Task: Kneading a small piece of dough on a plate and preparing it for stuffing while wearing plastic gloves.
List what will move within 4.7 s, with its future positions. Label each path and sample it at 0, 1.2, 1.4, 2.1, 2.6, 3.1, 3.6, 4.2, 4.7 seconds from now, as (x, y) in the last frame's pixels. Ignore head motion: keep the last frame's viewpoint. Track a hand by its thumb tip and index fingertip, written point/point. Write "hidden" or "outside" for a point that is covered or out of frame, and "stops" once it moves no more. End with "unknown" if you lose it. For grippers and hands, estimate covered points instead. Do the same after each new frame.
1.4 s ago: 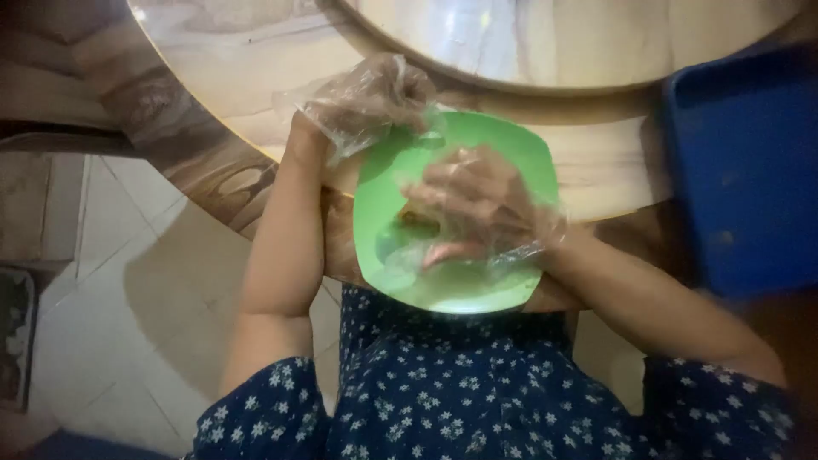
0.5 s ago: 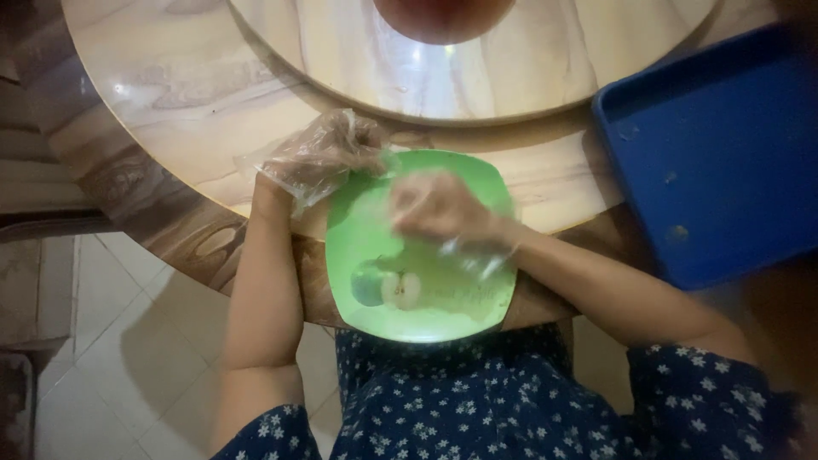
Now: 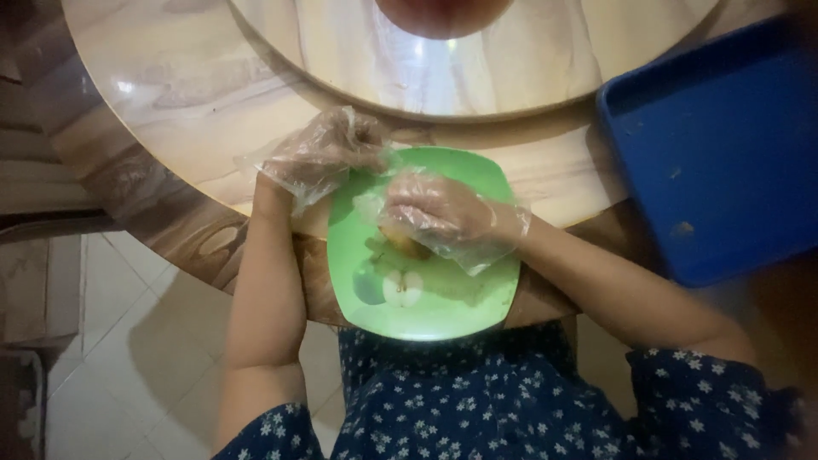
yellow-brown dough lump: (405, 239) (388, 228) (381, 237) (393, 238) (394, 241) (396, 251) (402, 232) (399, 244) (396, 254)
left hand: (389, 172)/(377, 160) (396, 174)/(384, 163) (390, 174)/(381, 168) (398, 173)/(389, 164) (390, 174)/(382, 165) (397, 171)/(383, 169) (390, 168)/(376, 159) (386, 171)/(374, 169) (384, 175)/(361, 167)
right hand: (411, 218)/(376, 204) (382, 269)/(346, 228) (370, 274)/(328, 219) (374, 236)/(379, 228) (401, 299)/(344, 235) (393, 288)/(350, 246) (380, 236)/(356, 216) (379, 241)/(369, 245) (381, 293)/(388, 243)

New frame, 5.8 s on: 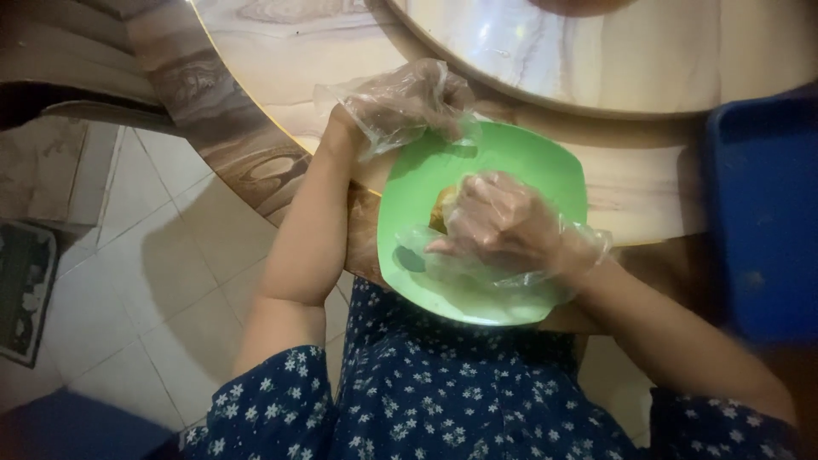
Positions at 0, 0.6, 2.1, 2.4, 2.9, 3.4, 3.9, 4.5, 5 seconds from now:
yellow-brown dough lump: (454, 211) (456, 221) (456, 215) (449, 224) (483, 228) (483, 228) (483, 228) (452, 212) (477, 198)
left hand: (464, 141)/(438, 125) (466, 138)/(440, 130) (464, 138)/(437, 127) (459, 137)/(444, 135) (471, 183)/(490, 164) (515, 267)/(531, 239) (449, 121)/(476, 77) (497, 119)/(494, 123) (498, 106)/(481, 111)
right hand: (426, 250)/(465, 222) (419, 248)/(426, 208) (449, 224)/(450, 216) (477, 220)/(470, 214) (677, 63)/(575, 35) (646, 168)/(619, 57) (501, 207)/(481, 129) (413, 200)/(437, 207) (464, 170)/(441, 189)

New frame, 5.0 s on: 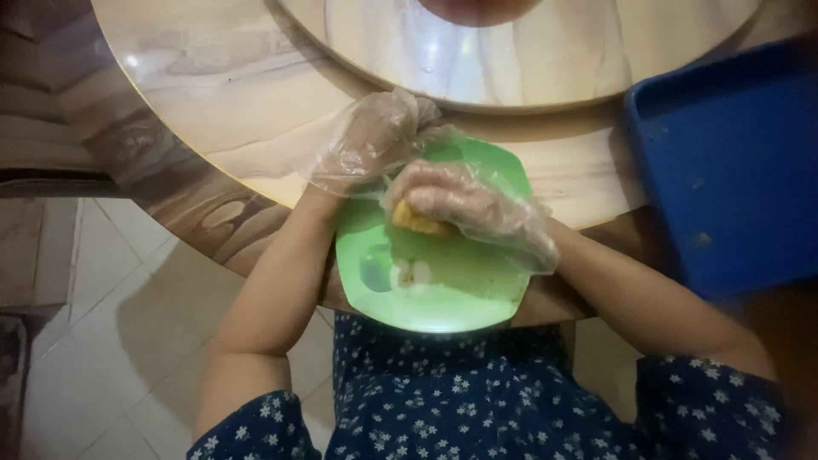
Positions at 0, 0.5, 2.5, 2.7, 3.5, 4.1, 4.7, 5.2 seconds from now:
yellow-brown dough lump: (422, 216) (416, 227) (416, 223) (418, 230) (441, 219) (433, 222) (426, 232) (425, 226)
left hand: (437, 123)/(422, 130) (446, 124)/(413, 136) (445, 128)/(426, 136) (437, 124)/(423, 136) (446, 128)/(430, 137) (443, 127)/(415, 138) (446, 123)/(435, 141) (452, 126)/(423, 146)
right hand: (404, 191)/(388, 213) (436, 178)/(409, 191) (426, 220)/(415, 219) (421, 252)/(393, 210) (424, 209)/(422, 214) (455, 173)/(416, 168) (398, 213)/(407, 206) (391, 244)/(422, 220)

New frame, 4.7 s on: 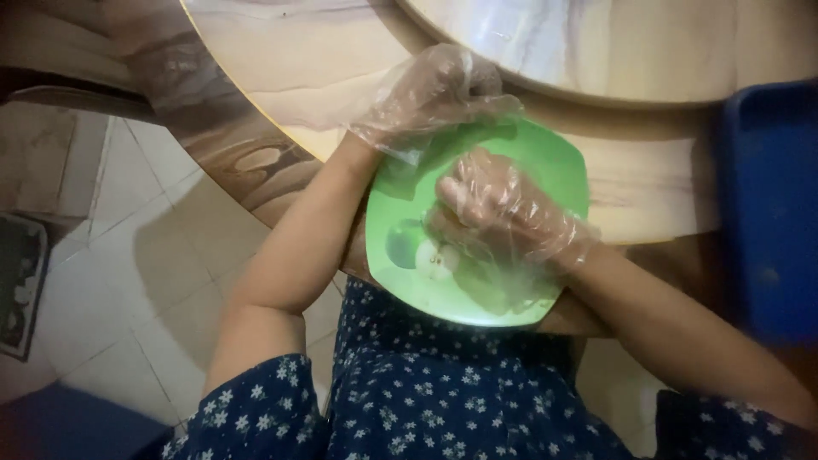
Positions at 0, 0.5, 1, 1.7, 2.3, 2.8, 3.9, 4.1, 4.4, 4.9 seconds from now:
yellow-brown dough lump: (467, 217) (465, 210) (466, 219) (459, 223) (457, 225) (449, 221) (443, 214) (440, 215) (449, 221) (444, 212)
left hand: (517, 101)/(498, 119) (521, 105)/(482, 123) (520, 102)/(487, 118) (515, 102)/(484, 115) (495, 123)/(480, 121) (501, 121)/(481, 117) (499, 123)/(479, 123) (501, 124)/(477, 120) stops
right hand: (441, 191)/(451, 185) (425, 223)/(461, 202) (462, 178)/(469, 202) (460, 205)/(427, 208) (422, 244)/(434, 202) (431, 192)/(436, 195) (438, 205)/(441, 212) (441, 200)/(449, 207) (423, 266)/(430, 182) (436, 234)/(459, 212)

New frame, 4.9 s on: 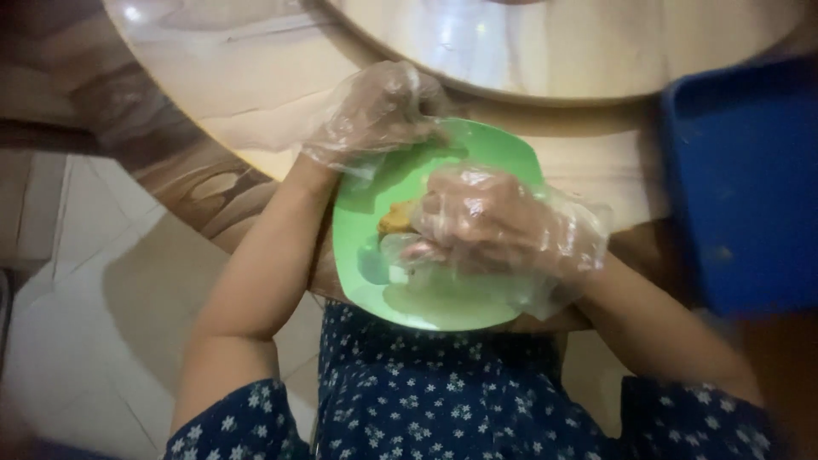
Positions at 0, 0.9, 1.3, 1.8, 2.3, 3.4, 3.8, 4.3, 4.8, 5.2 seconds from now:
yellow-brown dough lump: (406, 221) (402, 229) (413, 231) (435, 233) (438, 214) (432, 240) (418, 209) (417, 221) (408, 231) (413, 229)
left hand: (452, 129)/(437, 121) (447, 129)/(436, 121) (434, 115)/(426, 113) (456, 124)/(437, 119) (447, 121)/(433, 121) (454, 135)/(436, 131) (462, 131)/(435, 114) (463, 127)/(434, 125) (448, 119)/(430, 121) (454, 123)/(430, 127)
right hand: (400, 244)/(422, 220) (386, 253)/(382, 211) (413, 218)/(398, 210) (422, 198)/(409, 204) (412, 231)/(411, 201) (386, 209)/(431, 220) (396, 217)/(405, 214) (396, 231)/(414, 229) (385, 274)/(379, 211) (380, 228)/(397, 222)

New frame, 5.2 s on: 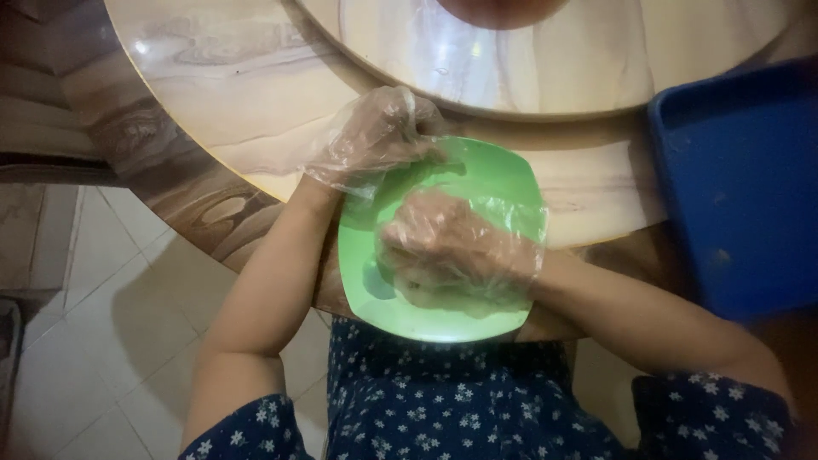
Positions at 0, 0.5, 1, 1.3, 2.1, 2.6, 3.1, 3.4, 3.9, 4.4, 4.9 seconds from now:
yellow-brown dough lump: (413, 245) (417, 240) (401, 249) (402, 250) (411, 242) (394, 232) (401, 239) (403, 249) (407, 241) (404, 243) (411, 253)
right hand: (382, 245)/(397, 239) (379, 263)/(394, 236) (386, 261)/(371, 228) (379, 274)/(372, 228) (377, 269)/(403, 235) (415, 221)/(392, 209) (402, 234)/(417, 242) (395, 273)/(373, 238) (380, 250)/(401, 243) (473, 224)/(465, 216) (436, 224)/(430, 211)

